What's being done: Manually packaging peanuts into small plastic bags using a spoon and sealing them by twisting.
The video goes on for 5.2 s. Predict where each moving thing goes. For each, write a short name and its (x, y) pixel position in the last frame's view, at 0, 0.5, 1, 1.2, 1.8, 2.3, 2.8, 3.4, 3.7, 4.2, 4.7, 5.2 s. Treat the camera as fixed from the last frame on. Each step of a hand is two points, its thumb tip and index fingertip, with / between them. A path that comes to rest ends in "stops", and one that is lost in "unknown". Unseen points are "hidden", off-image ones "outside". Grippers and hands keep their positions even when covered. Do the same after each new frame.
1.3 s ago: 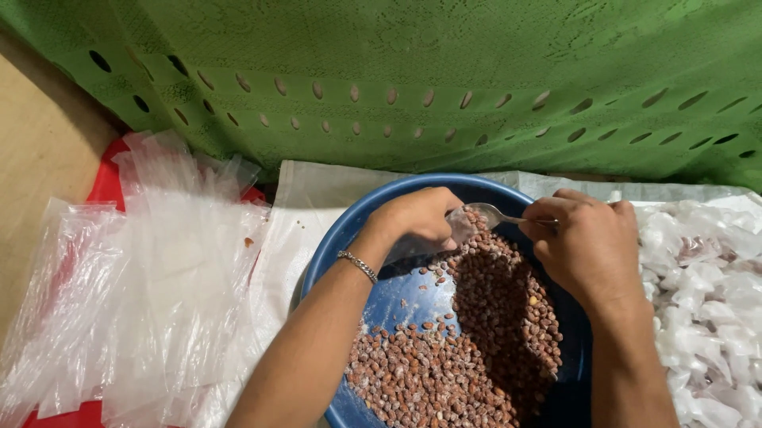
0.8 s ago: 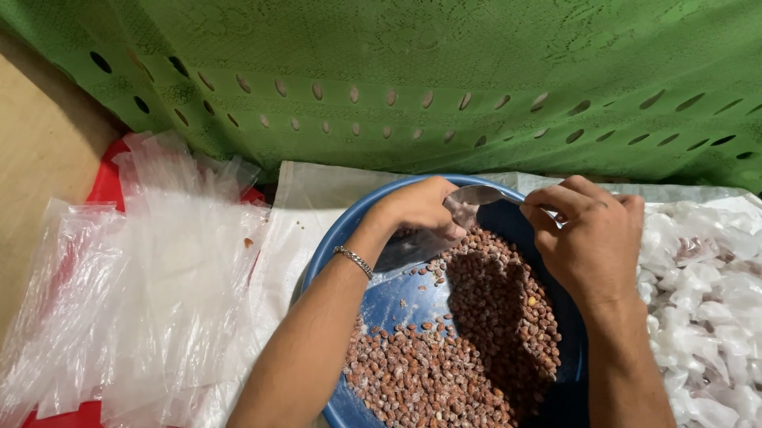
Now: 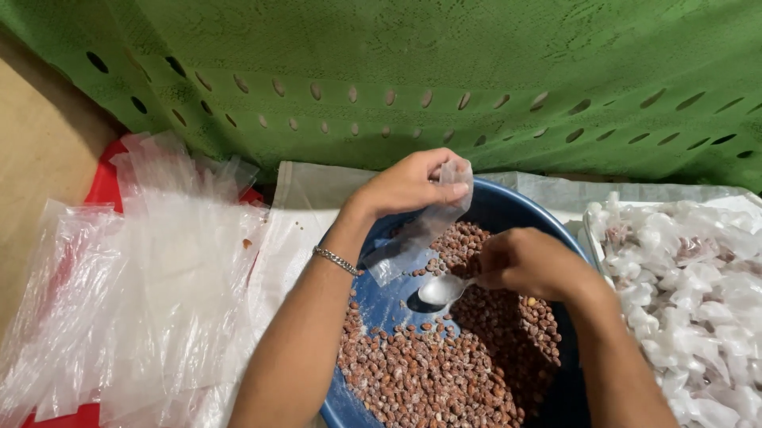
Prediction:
narrow clear plastic bag: (423, 228) (433, 212) (457, 229) (455, 233) (453, 226) (479, 197) (489, 181) (487, 180) (487, 182) (501, 161) (491, 160) (482, 147)
left hand: (465, 189)/(466, 174) (473, 162)/(481, 159) (492, 162)/(499, 150) (495, 167)/(501, 156) (491, 150)/(495, 140) (498, 164)/(495, 140) (498, 156)/(496, 149) (501, 156)/(499, 149) (500, 152)/(497, 148) (507, 173)/(500, 173) (504, 163)/(491, 168) (496, 147)/(481, 160)
right hand: (481, 285)/(486, 281) (459, 231)/(473, 204) (465, 190)/(468, 200) (472, 186)/(468, 200) (461, 204)/(452, 213) (482, 183)/(469, 197) (502, 178)/(501, 177) (496, 178)/(494, 180) (484, 188)/(484, 191) (486, 182)/(489, 192) (476, 194)/(476, 200) (459, 213)/(468, 206)

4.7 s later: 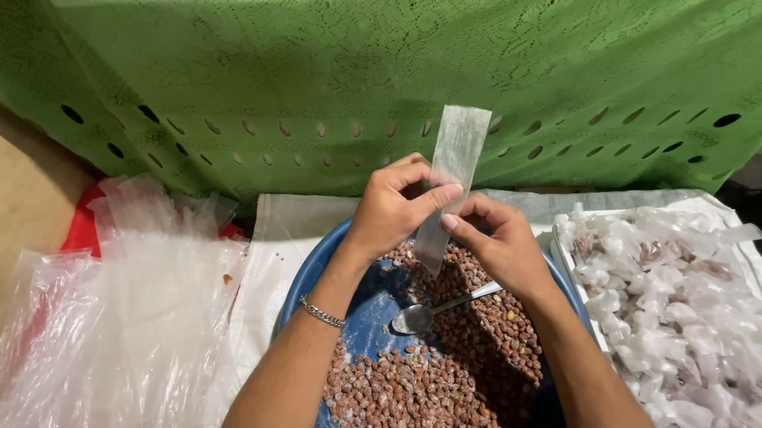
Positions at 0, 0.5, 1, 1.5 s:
narrow clear plastic bag: (451, 184) (442, 173) (458, 165) (486, 184)
left hand: (461, 187)/(451, 193) (452, 174)/(440, 186) (459, 190)/(449, 185) (440, 226)/(430, 237)
right hand: (442, 217)/(443, 222) (427, 236)/(436, 229) (416, 246)/(413, 246) (474, 201)/(502, 183)

